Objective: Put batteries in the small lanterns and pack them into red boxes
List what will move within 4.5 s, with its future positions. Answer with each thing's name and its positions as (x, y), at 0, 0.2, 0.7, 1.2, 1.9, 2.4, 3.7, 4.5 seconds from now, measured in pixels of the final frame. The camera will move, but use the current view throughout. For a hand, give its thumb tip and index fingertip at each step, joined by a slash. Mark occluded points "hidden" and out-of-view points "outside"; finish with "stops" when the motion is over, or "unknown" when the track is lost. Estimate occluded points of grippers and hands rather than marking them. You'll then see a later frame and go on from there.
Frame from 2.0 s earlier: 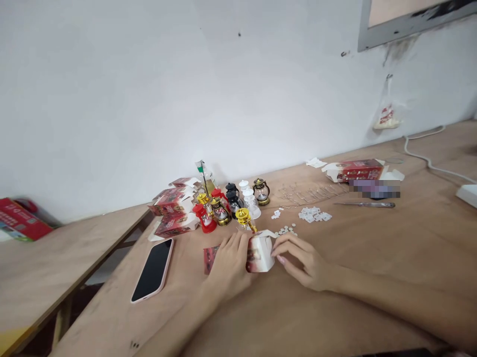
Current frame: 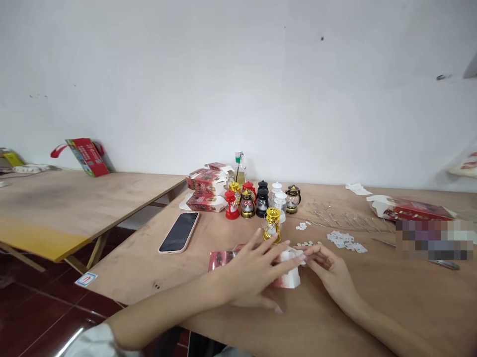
red printed cardboard box: (255, 266) (256, 257) (254, 255) (263, 256) (261, 256) (262, 257) (265, 258) (266, 259)
left hand: (282, 302)/(299, 255) (284, 276)/(299, 254) (279, 266)/(296, 251) (284, 273)/(295, 248) (301, 287)/(293, 259) (287, 273)/(296, 259) (302, 301)/(310, 294) (303, 301)/(311, 295)
right hand: (303, 255)/(304, 260) (303, 255)/(300, 256) (299, 262)/(290, 257) (305, 258)/(304, 275) (301, 261)/(303, 262) (309, 269)/(301, 264) (348, 205)/(351, 189) (417, 214)/(401, 198)

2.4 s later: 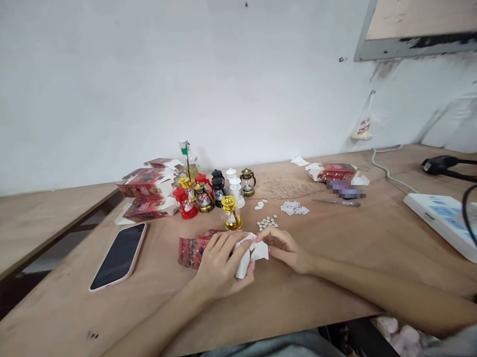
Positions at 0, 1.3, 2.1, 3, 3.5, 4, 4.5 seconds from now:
red printed cardboard box: (221, 253) (226, 252) (227, 252) (226, 251) (239, 248) (256, 228) (254, 248)
left hand: (248, 259)/(253, 243) (265, 277)/(269, 270) (265, 277)/(271, 270) (264, 277)/(268, 270) (266, 293)/(270, 298) (255, 272)/(265, 260) (256, 270)/(254, 235)
right hand: (266, 248)/(259, 245) (291, 179)/(292, 164) (337, 174)/(327, 164) (335, 179)/(328, 167) (309, 170)/(303, 158) (261, 259)/(251, 226) (258, 280)/(271, 232)

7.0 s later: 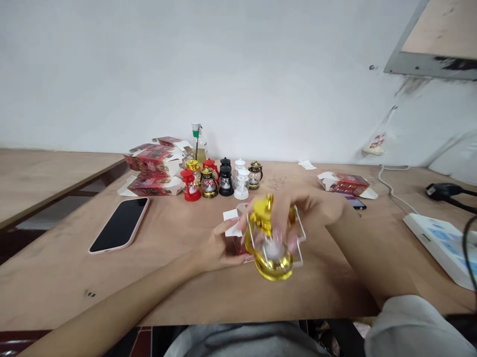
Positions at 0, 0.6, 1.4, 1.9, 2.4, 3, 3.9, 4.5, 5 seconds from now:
red printed cardboard box: (242, 236) (252, 238) (251, 233) (249, 227) (253, 223) (257, 218) (258, 212) (249, 224) (253, 226)
small gold lantern: (268, 240) (255, 199) (256, 192) (257, 188) (256, 188) (252, 188) (254, 197) (251, 217) (251, 217)
left hand: (247, 256)/(240, 215) (249, 252)/(237, 215) (246, 231)/(245, 203) (246, 219)/(248, 205) (249, 229)/(243, 201) (244, 223)/(244, 205) (235, 219)/(245, 216) (227, 192)/(229, 197) (233, 196)/(229, 202)
right hand: (312, 258)/(289, 245) (284, 172)/(264, 185) (251, 198)/(239, 164) (250, 194)/(247, 179) (249, 195)/(242, 181) (246, 201)/(241, 178) (251, 209)/(251, 193) (265, 193)/(249, 190) (264, 194)/(251, 166)

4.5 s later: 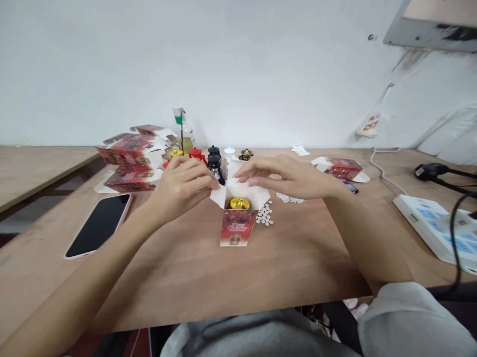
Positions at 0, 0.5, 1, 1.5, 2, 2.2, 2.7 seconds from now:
red printed cardboard box: (238, 218) (242, 221) (241, 221) (240, 221) (241, 223) (233, 225) (231, 230)
left hand: (213, 185)/(216, 190) (219, 190)/(215, 196) (227, 192)/(229, 160) (229, 190)/(231, 177) (237, 200)/(236, 187) (238, 201)/(236, 192) (230, 199)/(227, 204)
right hand: (255, 184)/(237, 182) (254, 185)/(237, 154) (257, 183)/(241, 154) (261, 177)/(246, 156) (255, 184)/(239, 174) (260, 184)/(239, 166) (250, 208)/(229, 182)

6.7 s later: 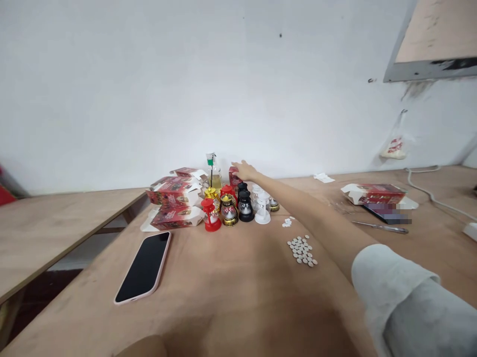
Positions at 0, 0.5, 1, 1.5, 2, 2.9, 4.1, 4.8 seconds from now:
small white lantern: (262, 207) (262, 208) (272, 204) (246, 240) (251, 228) (263, 241) (265, 243) (268, 247)
right hand: (234, 173)/(232, 163) (254, 195)/(259, 187) (291, 191)/(288, 195) (298, 238)/(291, 229) (278, 258)/(275, 235) (284, 254)/(285, 252) (288, 253)/(285, 254) (289, 249)/(287, 249)

